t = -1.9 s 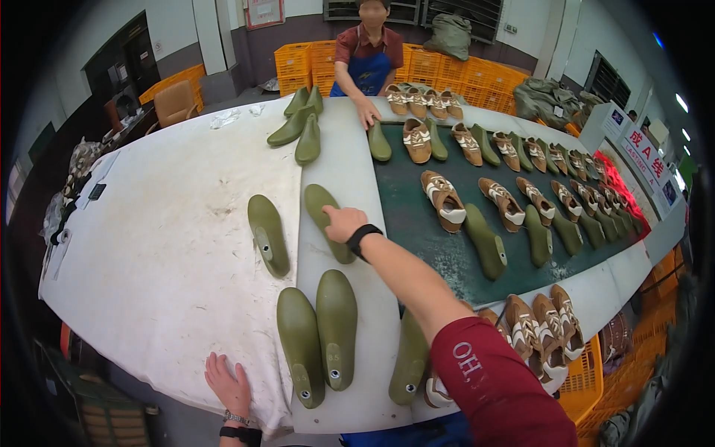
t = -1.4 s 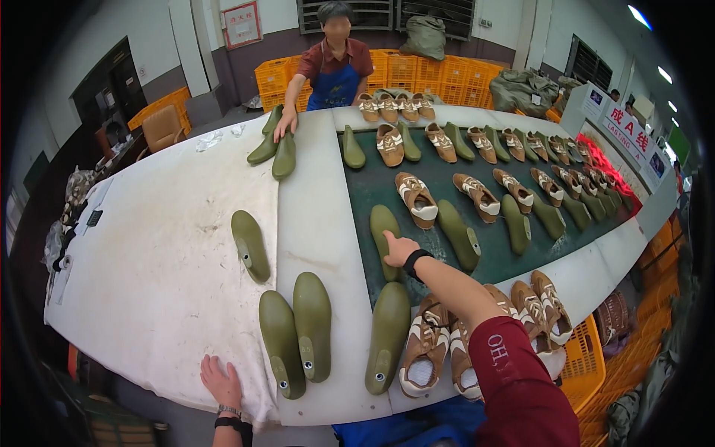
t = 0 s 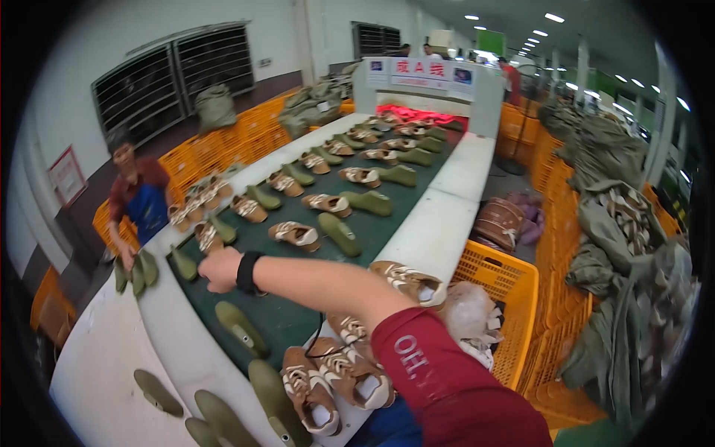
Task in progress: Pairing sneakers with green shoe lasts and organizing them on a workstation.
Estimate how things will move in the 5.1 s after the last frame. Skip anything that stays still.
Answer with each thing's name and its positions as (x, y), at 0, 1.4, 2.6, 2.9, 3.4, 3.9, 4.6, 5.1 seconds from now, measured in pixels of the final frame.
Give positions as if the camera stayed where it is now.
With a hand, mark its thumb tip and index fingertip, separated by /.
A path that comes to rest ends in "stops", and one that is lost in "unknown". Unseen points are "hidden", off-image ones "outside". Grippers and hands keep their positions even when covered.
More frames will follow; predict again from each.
brown and white sneaker: (351, 372) (357, 366) (346, 368) (224, 307) (211, 302) (201, 306) (228, 290) (219, 296)
right hand: (213, 287)/(214, 277) (394, 402)/(375, 394) (379, 375)/(375, 362) (254, 305)/(258, 299) (230, 304)/(216, 296) (252, 271)/(241, 268) (239, 306)/(240, 302) (234, 308)/(226, 305)

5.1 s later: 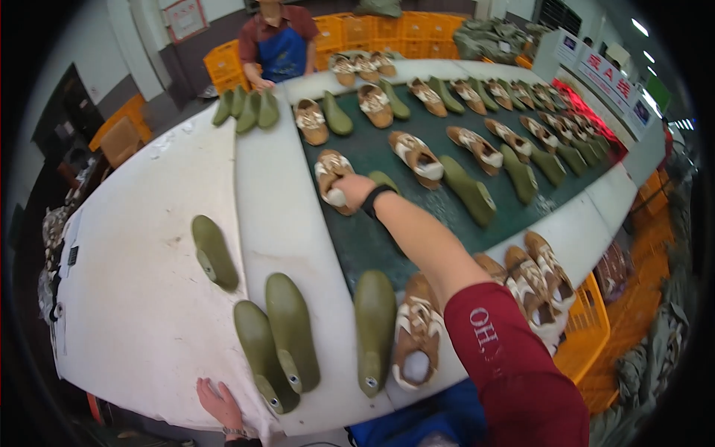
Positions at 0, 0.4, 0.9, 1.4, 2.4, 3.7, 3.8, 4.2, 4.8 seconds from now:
brown and white sneaker: (334, 181) (372, 184) stops
left hand: (220, 387)/(207, 381) (210, 377)/(198, 373) (199, 372)/(185, 360) (543, 398)/(564, 367) (553, 381)/(579, 362) (489, 404)/(491, 391) (482, 406)/(487, 393) (404, 408)/(401, 395) (383, 390)/(380, 376)
right hand: (345, 201)/(337, 194) (404, 158)/(393, 154) (485, 107)/(475, 107) (441, 97)/(431, 97) (461, 120)/(456, 122) (466, 62)/(463, 67) (466, 67)/(462, 71) (510, 325)/(502, 315) unknown

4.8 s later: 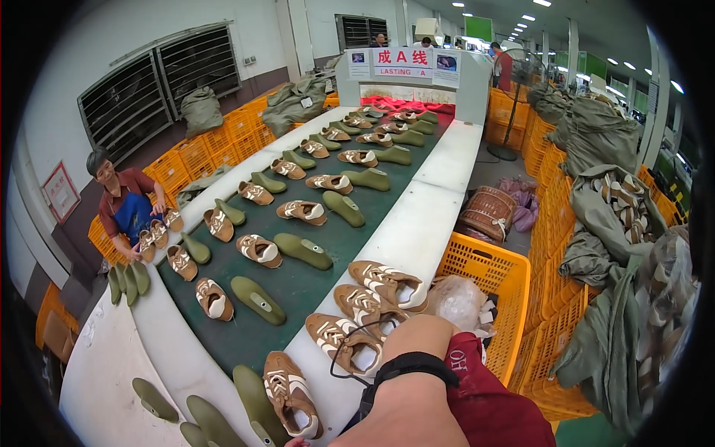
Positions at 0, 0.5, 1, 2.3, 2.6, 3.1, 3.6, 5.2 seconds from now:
green shoe last: (257, 405) (257, 405) (257, 405) (257, 405) (257, 405) (255, 406) (235, 367) (231, 335)
brown and white sneaker: (292, 394) (292, 394) (292, 394) (292, 394) (268, 408) (196, 434) (196, 434) (282, 395)
left hand: outside/(298, 438) outside outside stops
right hand: outside outside (357, 429)/(378, 421) (362, 376)/(353, 364) (317, 436)/(299, 426) outside/(279, 434) (251, 391)/(241, 377) (329, 446)/(305, 430)

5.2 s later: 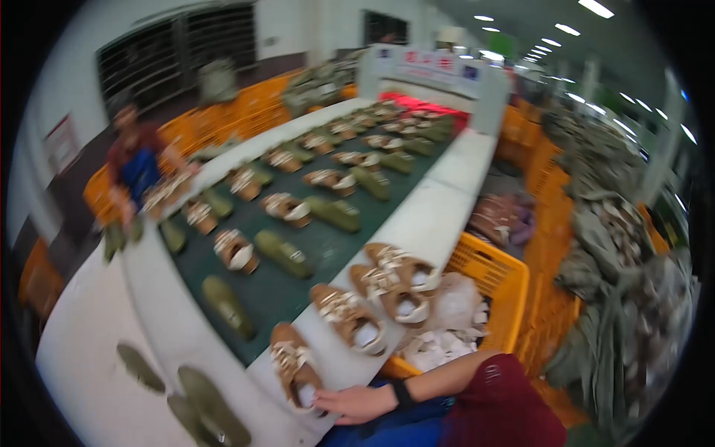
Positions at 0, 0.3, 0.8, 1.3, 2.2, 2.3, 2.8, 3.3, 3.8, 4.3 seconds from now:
right hand: (338, 427)/(312, 408) (315, 421)/(318, 413) (314, 423)/(316, 412) (316, 420)/(315, 411) (323, 422)/(323, 411) (323, 419)/(315, 410) (441, 392)/(433, 391) (447, 396)/(460, 411) (447, 402)/(450, 410) (396, 394)/(396, 393)

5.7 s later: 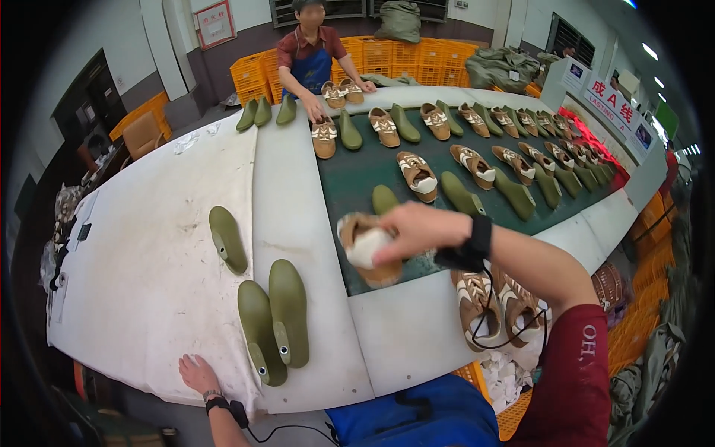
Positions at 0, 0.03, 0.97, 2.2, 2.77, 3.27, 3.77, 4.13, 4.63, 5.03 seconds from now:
brown and white sneaker: (369, 248) (363, 231) (376, 189) stops
green shoe last: (288, 312) (288, 312) (288, 312) (283, 285) (292, 273) (294, 274) (296, 276) (306, 276) (306, 277) (338, 242)
right hand: (378, 269)/(383, 248) (370, 246)/(376, 227) (354, 234)/(339, 227) (293, 316)/(283, 304) (300, 301)/(282, 281) (301, 303)/(283, 282) (303, 305)/(284, 284) (309, 300)/(296, 282) (308, 298)/(299, 278) (334, 256)/(333, 235)

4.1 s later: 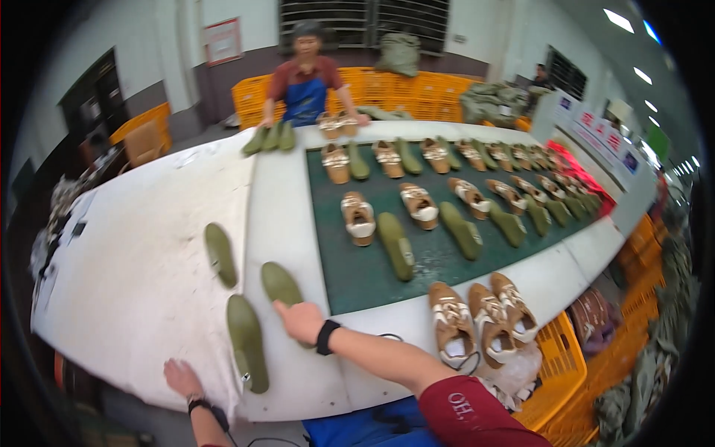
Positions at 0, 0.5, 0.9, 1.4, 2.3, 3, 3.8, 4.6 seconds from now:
green shoe last: (287, 297) (287, 298) (318, 268) (332, 269) (345, 271) stops
brown and white sneaker: (452, 324) (452, 324) (452, 324) (452, 324) (452, 324) (389, 351) (353, 353) (346, 361)
right hand: (290, 320)/(278, 302) (288, 317)/(281, 298) (314, 280)/(314, 261) (333, 286)/(326, 267) (533, 269)/(526, 249) (390, 399)/(393, 395) (384, 402)/(387, 397) (376, 404)/(380, 395)

